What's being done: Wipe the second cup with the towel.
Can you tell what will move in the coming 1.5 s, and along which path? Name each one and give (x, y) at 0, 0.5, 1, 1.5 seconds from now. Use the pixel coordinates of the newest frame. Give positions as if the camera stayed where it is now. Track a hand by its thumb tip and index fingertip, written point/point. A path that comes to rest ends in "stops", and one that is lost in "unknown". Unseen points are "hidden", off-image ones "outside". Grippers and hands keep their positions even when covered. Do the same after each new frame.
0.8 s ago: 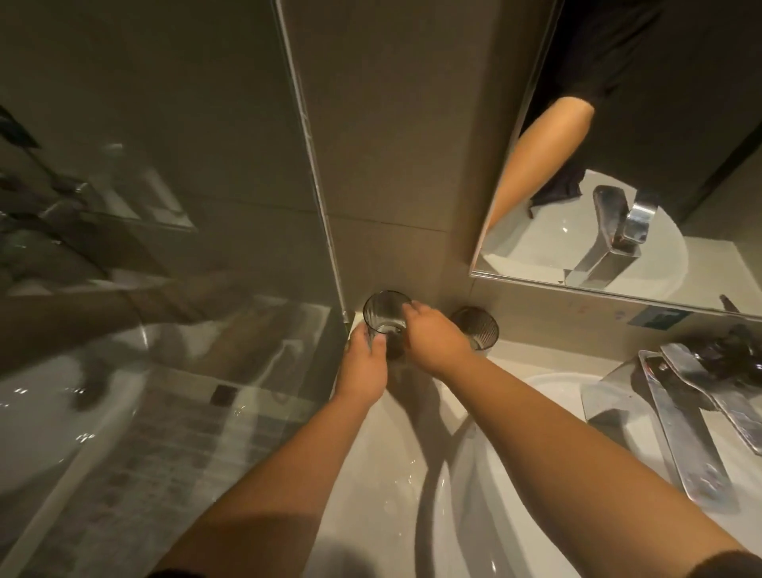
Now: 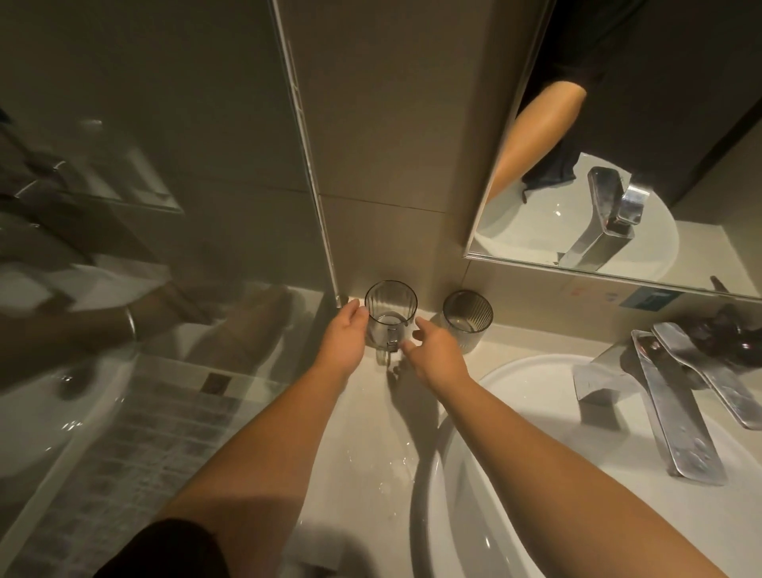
smoky ribbed glass cup with handle: (391, 313) (402, 310) stops
left hand: (365, 307)/(371, 303) (378, 306)/(396, 299) (379, 303)/(396, 297) (377, 304)/(389, 318)

